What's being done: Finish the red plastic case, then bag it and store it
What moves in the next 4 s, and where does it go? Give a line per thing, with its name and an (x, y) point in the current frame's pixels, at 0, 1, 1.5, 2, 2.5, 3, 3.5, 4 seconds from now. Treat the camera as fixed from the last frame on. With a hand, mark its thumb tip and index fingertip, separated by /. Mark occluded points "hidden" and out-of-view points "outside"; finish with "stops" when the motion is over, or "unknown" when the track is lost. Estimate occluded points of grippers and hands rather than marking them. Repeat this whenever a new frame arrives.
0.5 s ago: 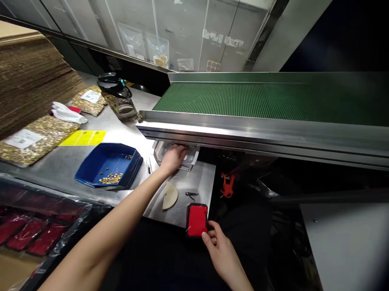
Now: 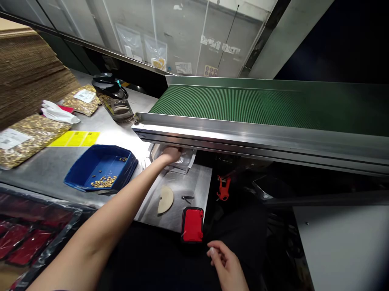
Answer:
red plastic case with black trim: (193, 225) (193, 225) (193, 225) (194, 223) (202, 250) (223, 240) (220, 228) (220, 232)
clear plastic bag: (181, 158) (178, 234) (166, 239) (159, 250) (187, 228) (215, 219) (212, 209) (210, 213)
left hand: (186, 152)/(183, 152) (175, 215)/(169, 213) (160, 238)/(157, 243) (156, 235)/(147, 254) (188, 218)/(177, 231) (204, 235)/(204, 241) (206, 244)/(213, 236) (194, 239)/(202, 233)
right hand: (211, 248)/(206, 248) (191, 226)/(194, 234) (173, 232)/(178, 235) (195, 236)/(192, 239) (208, 272)/(209, 271) (221, 250)/(222, 258) (222, 242)/(217, 239) (224, 245)/(219, 243)

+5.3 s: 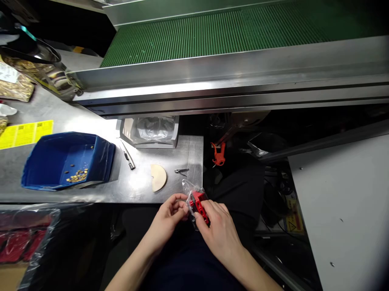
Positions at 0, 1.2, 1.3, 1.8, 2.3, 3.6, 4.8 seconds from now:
red plastic case with black trim: (200, 208) (192, 203) (192, 201) (193, 196) (190, 197) (189, 244) (184, 241)
clear plastic bag: (194, 199) (189, 200) (189, 199) (188, 195) (186, 196) (189, 242) (184, 240)
left hand: (190, 206)/(188, 199) (183, 205)/(183, 206) (180, 205)/(180, 206) (179, 204)/(177, 209) (180, 201)/(176, 207) (187, 235)/(185, 247) (188, 246)/(188, 231)
right hand: (199, 213)/(197, 213) (194, 218)/(194, 201) (196, 214)/(196, 197) (206, 200)/(200, 193) (205, 193)/(206, 192) (190, 237)/(191, 248) (183, 233)/(186, 236)

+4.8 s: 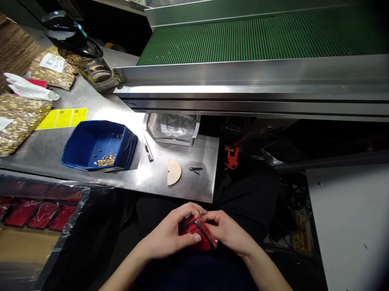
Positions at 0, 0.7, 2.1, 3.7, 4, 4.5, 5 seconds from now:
red plastic case with black trim: (199, 234) (171, 243) (24, 267) hidden hidden hidden hidden
clear plastic bag: (199, 233) (175, 238) (24, 266) hidden hidden hidden hidden
small brass inserts: hidden hidden hidden (90, 150) (149, 173) (186, 172) (223, 169)
left hand: (203, 239)/(202, 225) (174, 247)/(176, 234) (21, 245)/(15, 251) (93, 147)/(101, 152) (147, 173)/(153, 175) (186, 169)/(186, 178) (217, 163)/(208, 172)
right hand: (197, 226)/(199, 230) (197, 222)/(185, 217) (193, 210)/(193, 204) (178, 187)/(179, 194) (159, 171)/(151, 164) (191, 168)/(188, 170) (235, 164)/(225, 166)

